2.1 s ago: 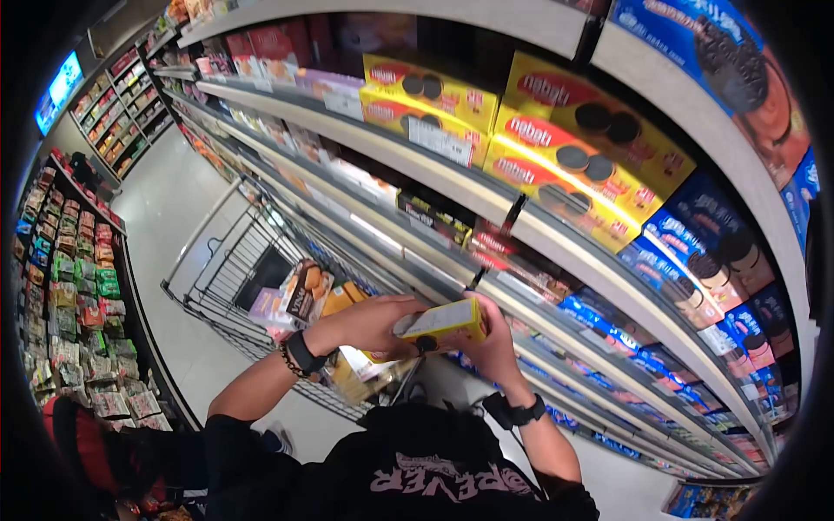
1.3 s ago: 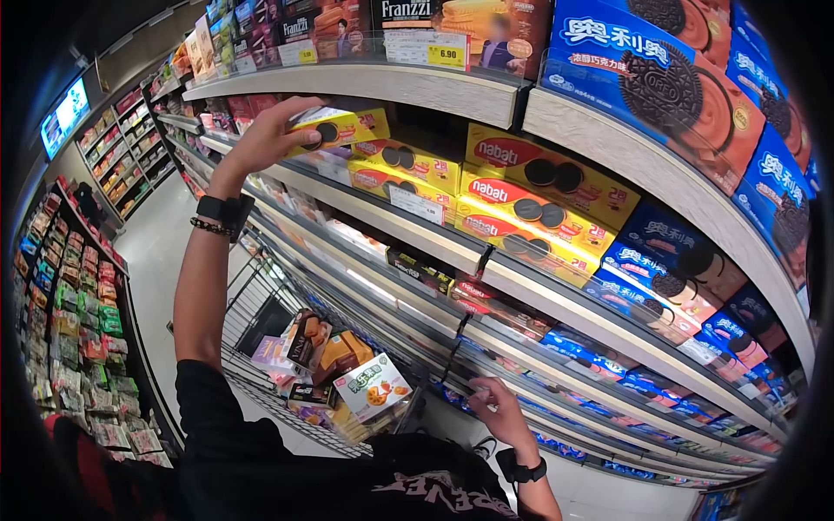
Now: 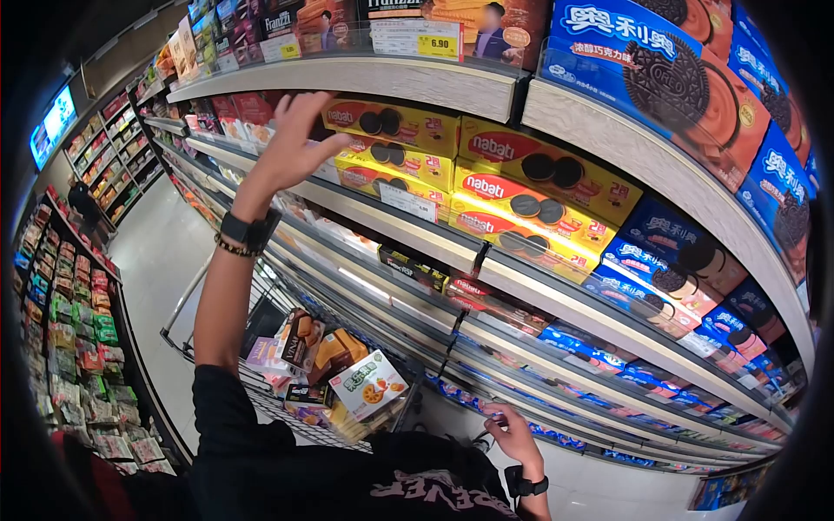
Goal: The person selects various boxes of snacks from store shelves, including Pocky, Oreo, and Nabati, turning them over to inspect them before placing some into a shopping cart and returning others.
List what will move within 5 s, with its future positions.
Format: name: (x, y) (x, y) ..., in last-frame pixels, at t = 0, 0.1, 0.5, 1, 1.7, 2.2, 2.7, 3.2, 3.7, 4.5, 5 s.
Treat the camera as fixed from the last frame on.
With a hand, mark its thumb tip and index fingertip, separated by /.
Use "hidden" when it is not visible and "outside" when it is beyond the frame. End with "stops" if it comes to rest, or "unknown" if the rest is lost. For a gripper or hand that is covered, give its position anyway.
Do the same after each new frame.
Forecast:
black Nextar snack box: (308, 393) (308, 393) (308, 393) (308, 393) (308, 393) (318, 389) (384, 365) (388, 336) (384, 246) (411, 255) (411, 255)
left hand: (343, 137)/(335, 99) (327, 133)/(313, 95) (331, 93)/(352, 100) (323, 100)/(341, 112) (289, 366)/(289, 353) (325, 409)/(309, 387) (381, 390)/(384, 356) (363, 343)/(366, 309) (370, 248)/(367, 216) (368, 248)/(367, 220) (297, 358)/(282, 342)
right hand: (487, 424)/(488, 408) (488, 426)/(489, 411) (487, 431)/(489, 416) (487, 439)/(490, 425) (480, 456)/(480, 441) (475, 454)/(476, 440) (405, 394)/(417, 359) (443, 389)/(457, 352) (485, 440)/(484, 430) (491, 440)/(489, 428) (493, 454)/(493, 443)

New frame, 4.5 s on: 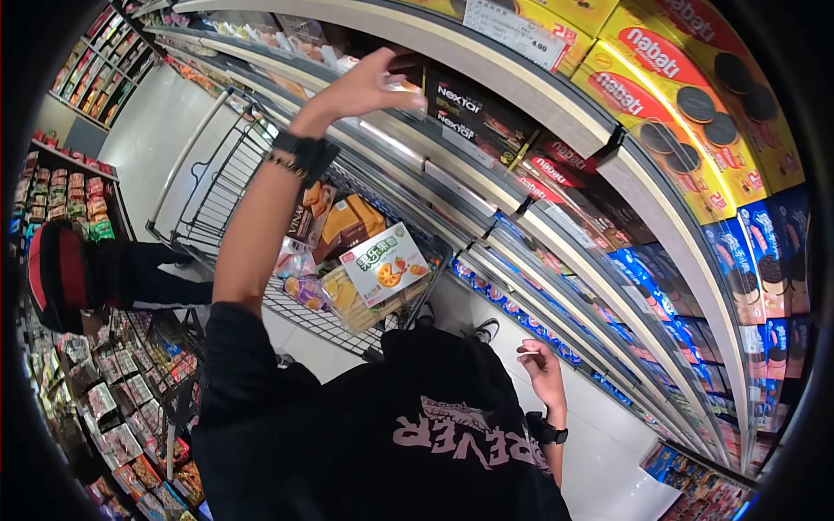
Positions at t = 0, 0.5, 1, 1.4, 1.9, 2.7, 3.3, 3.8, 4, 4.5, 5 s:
brown and white VINA egg crisp box: (310, 212) (304, 209) (288, 227) (464, 351) (516, 353) (519, 322) (392, 238) (366, 127) (363, 111) (375, 104) (371, 98)
metal shopping cart: (304, 232) (304, 232) (304, 232) (304, 232) (295, 230) (272, 221) (229, 178) (207, 143) stops
left hand: (421, 93)/(420, 57) (301, 233)/(284, 215) (270, 245)/(263, 239) (418, 343)/(423, 323) (390, 350)/(397, 336) (353, 346)/(331, 319) (299, 282)/(292, 264) (286, 211)/(299, 201) (283, 109)/(301, 95) (309, 91)/(322, 88) (307, 91)/(317, 89)
right hand: (523, 359)/(523, 344) (521, 375)/(523, 361) (505, 372)/(506, 357) (497, 360)/(498, 325) (546, 374)/(549, 356) (557, 353)/(562, 333) (414, 249)/(426, 238) (367, 139)/(384, 133) (367, 122)/(384, 122) (370, 108)/(386, 110) (370, 108)/(388, 104)

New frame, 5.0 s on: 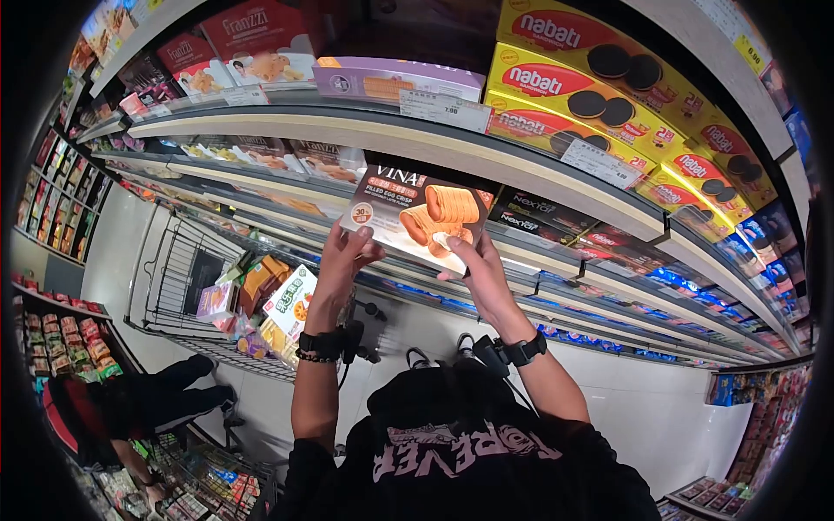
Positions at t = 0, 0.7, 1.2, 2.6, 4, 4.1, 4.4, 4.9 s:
brown and white VINA egg crisp box: (418, 212) (423, 211) (424, 203) (411, 187) stops
green Franzzi matcha cookie box: (384, 347) (384, 347) (384, 347) (384, 347) (92, 214) (115, 229) (172, 215) (207, 184)
metal shopping cart: (232, 289) (232, 289) (232, 289) (214, 284) (197, 281) stops
left hand: (364, 228)/(364, 218) (372, 227)/(370, 220) (394, 209)/(364, 194) (330, 342)/(321, 339) (167, 255)/(150, 242) (185, 245)/(175, 222) (216, 227)/(208, 191) (244, 274)/(254, 237)
right hand: (454, 238)/(455, 222) (463, 235)/(459, 219) (461, 255)/(462, 229) (440, 304)/(441, 298) (290, 266)/(287, 237) (256, 258)/(256, 215) (259, 253)/(276, 230) (279, 219)/(296, 201)

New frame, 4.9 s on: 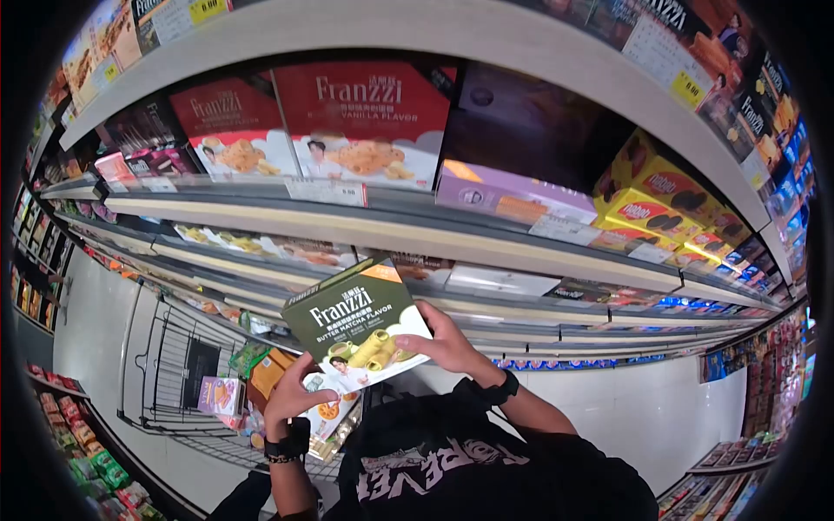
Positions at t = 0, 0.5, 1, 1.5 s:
green Franzzi matcha cookie box: (357, 326) (375, 370) (373, 362) (363, 374)
left hand: (338, 396)/(330, 350) (368, 411)/(364, 392) (368, 426)/(356, 399) (349, 450)/(347, 436)
right hand: (398, 338)/(396, 312) (402, 374)/(403, 354) (406, 361)/(407, 352) (394, 370)/(393, 354)

